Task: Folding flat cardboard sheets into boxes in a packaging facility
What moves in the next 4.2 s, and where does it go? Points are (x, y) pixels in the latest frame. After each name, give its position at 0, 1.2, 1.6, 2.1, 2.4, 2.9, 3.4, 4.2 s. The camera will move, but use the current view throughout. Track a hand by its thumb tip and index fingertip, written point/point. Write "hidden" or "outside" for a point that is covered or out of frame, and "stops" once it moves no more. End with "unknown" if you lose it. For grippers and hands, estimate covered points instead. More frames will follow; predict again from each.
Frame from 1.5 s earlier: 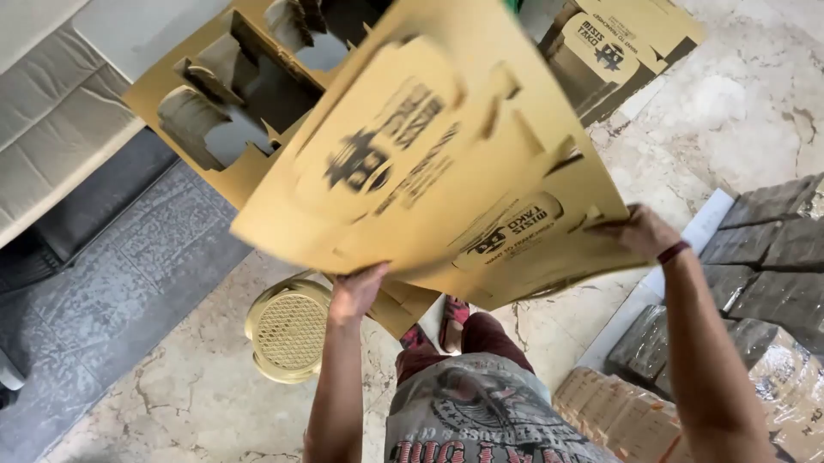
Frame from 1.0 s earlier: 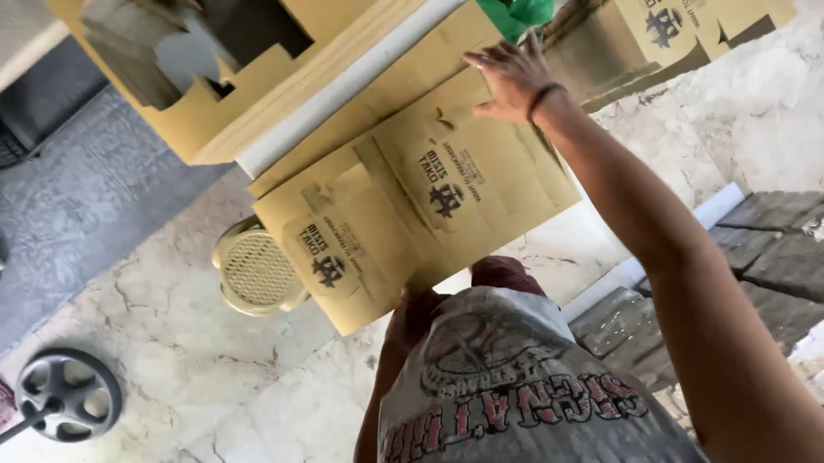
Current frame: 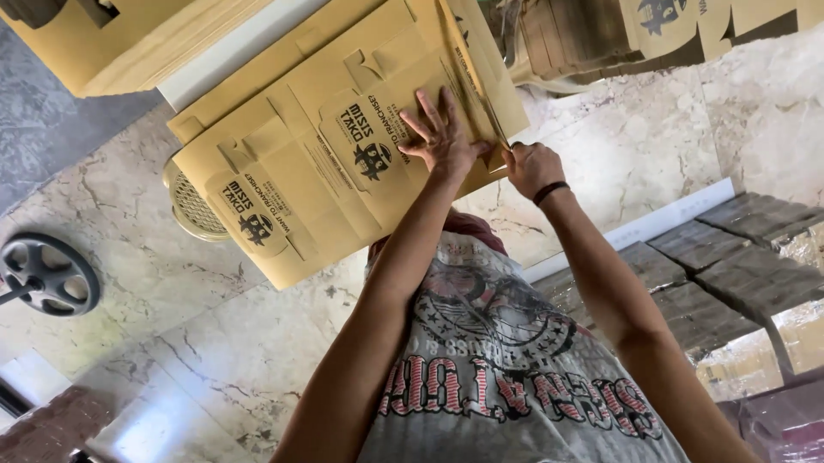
die-cut cardboard sheet with cutouts: (341, 141) (368, 155) (357, 147) (351, 144) (349, 150) (344, 145) (351, 143) (323, 139)
left hand: (493, 142)/(443, 92) (425, 188)/(448, 132) (382, 167)/(427, 139) (422, 151)/(429, 126) (380, 150)/(434, 137) (335, 186)/(337, 163) (465, 218)/(472, 158) (463, 199)/(451, 152)
right hand: (502, 155)/(517, 162) (433, 193)/(435, 189) (433, 183)/(441, 194) (414, 190)/(421, 190) (420, 191)/(424, 188) (402, 200)/(408, 203) (503, 161)/(511, 167) (467, 118)/(474, 120)

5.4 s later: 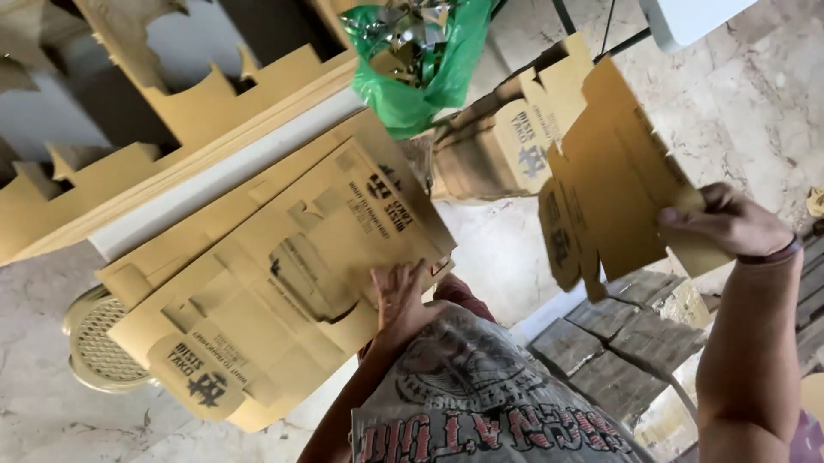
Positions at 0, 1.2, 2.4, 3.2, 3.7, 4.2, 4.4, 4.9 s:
die-cut cardboard sheet with cutouts: (283, 283) (361, 236) (281, 310) (258, 299) (260, 299) (274, 297) (280, 306) (278, 307)
flat printed box blank: (624, 180) (588, 100) hidden (464, 211) (464, 211) hidden hidden hidden
left hand: (457, 299)/(426, 258) (538, 152)/(504, 117) (232, 420)/(236, 417) (209, 385)/(155, 381) (298, 315)/(264, 282) (324, 320)/(268, 276) (342, 323)/(282, 280) (288, 327)/(290, 283)
right hand: (670, 220)/(712, 229) (608, 138)/(610, 120) (342, 337)/(342, 339) (345, 319)/(345, 325) (314, 336)/(338, 360) (314, 344)/(314, 349) (323, 343)/(326, 359) (322, 346)/(322, 341)

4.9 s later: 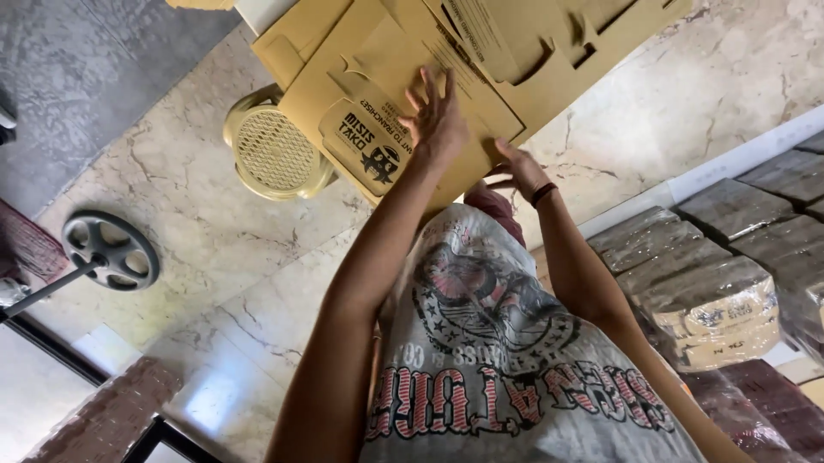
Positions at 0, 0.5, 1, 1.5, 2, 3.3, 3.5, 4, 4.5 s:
die-cut cardboard sheet with cutouts: (463, 64) (454, 61) (454, 69) (454, 66) (454, 65) (435, 64) (438, 38) (441, 18) (463, 28)
left hand: (447, 122)/(452, 66) (431, 136)/(464, 78) (439, 131)/(463, 74) (448, 141)/(462, 81) (434, 160)/(456, 94) (426, 132)/(455, 123) (397, 123)/(425, 100) (364, 184)/(330, 198) (365, 182)/(344, 189)
right hand: (495, 138)/(482, 143) (458, 148)/(473, 144) (464, 143)/(464, 145) (467, 140)/(476, 151) (458, 162)/(464, 165) (430, 167)/(437, 164) (427, 172)/(443, 166) outside outside

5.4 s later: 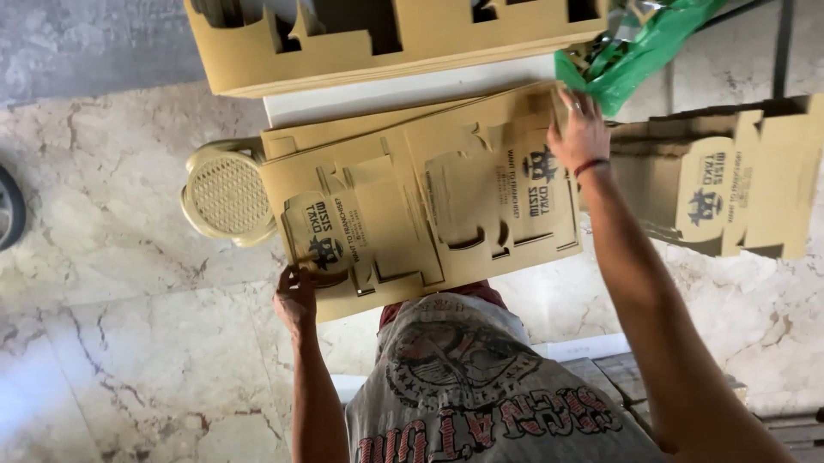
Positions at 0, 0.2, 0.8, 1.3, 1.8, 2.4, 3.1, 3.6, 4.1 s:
die-cut cardboard sheet with cutouts: (425, 199) (425, 203) (443, 203) (430, 199) (430, 200) (441, 183) (457, 208) (574, 234) (552, 170)
left hand: (303, 269)/(295, 264) (300, 266)/(293, 259) (299, 264)/(284, 254) (303, 260)/(295, 255) (301, 259)/(297, 261) (253, 215)/(254, 212) (310, 268)/(306, 258) (327, 235)/(324, 214) (300, 255)/(295, 235)
right hand: (554, 129)/(562, 93) (543, 97)/(533, 81) (563, 142)/(593, 132) (572, 195)/(588, 193) (561, 219)/(588, 221) (635, 153)/(641, 164) (628, 230)/(638, 245) unknown

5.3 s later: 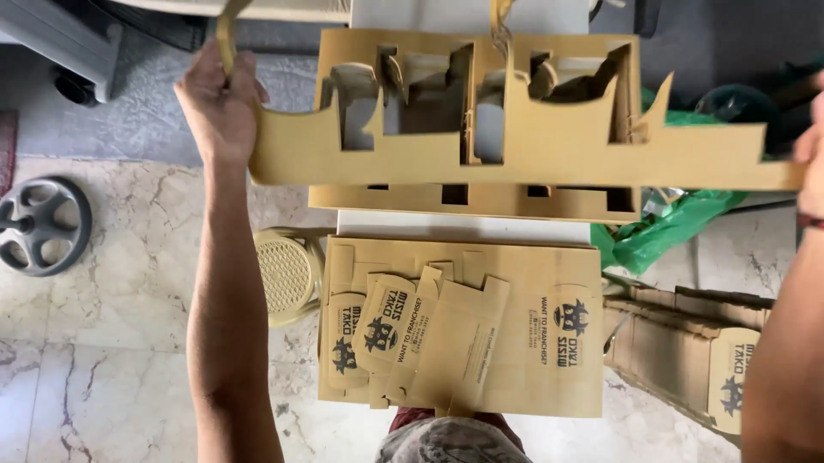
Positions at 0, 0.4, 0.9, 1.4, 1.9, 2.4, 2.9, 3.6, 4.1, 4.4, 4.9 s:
die-cut cardboard sheet with cutouts: (515, 116) (481, 127) (465, 131) (451, 116) stops
bunch of flat printed box blanks: (418, 337) (418, 337) (418, 337) (418, 337) (415, 338) (390, 337) (404, 333) (406, 355) (508, 349) (654, 391) (774, 373)
left hand: (243, 54)/(253, 48) (331, 132)/(289, 106) (347, 220)/(363, 159) (357, 278)/(341, 241) (363, 367)/(332, 340) (354, 373)/(327, 342) (417, 314)/(420, 277) (333, 339)/(334, 325) (463, 342)/(464, 306) (703, 356)/(710, 343) (755, 319)/(783, 309)
right hand: outside/(803, 145) (642, 180)/(661, 171) (600, 232)/(606, 195) (555, 293)/(588, 293) (449, 359)/(470, 312) (434, 364)/(460, 329) (416, 417)/(414, 433) (460, 429)/outside (562, 409)/(565, 400) (682, 460)/(676, 453) (794, 438)/(783, 449)

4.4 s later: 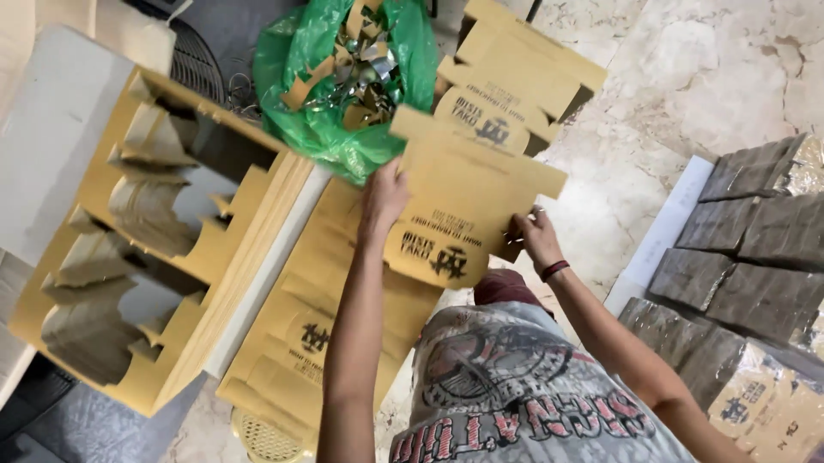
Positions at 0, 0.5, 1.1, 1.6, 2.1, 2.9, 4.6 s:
bunch of flat printed box blanks: (463, 199) (515, 78) (506, 93) (526, 100) stops
printed die-cut cardboard sheet: (315, 309) (315, 309) (315, 309) (315, 309) (370, 289) (371, 285) (365, 295)
left hand: (408, 173)/(410, 155) (447, 83)/(454, 52) (427, 91)/(441, 46) (288, 329)/(277, 319) (246, 386)/(229, 373) (241, 382)/(234, 377) (309, 449)/(307, 456)
right hand: (517, 213)/(518, 210) (539, 115)/(562, 118) (536, 145)/(551, 131) (465, 238)/(468, 230) (448, 245)/(465, 231) (441, 251)/(461, 234) (439, 248)/(463, 241)

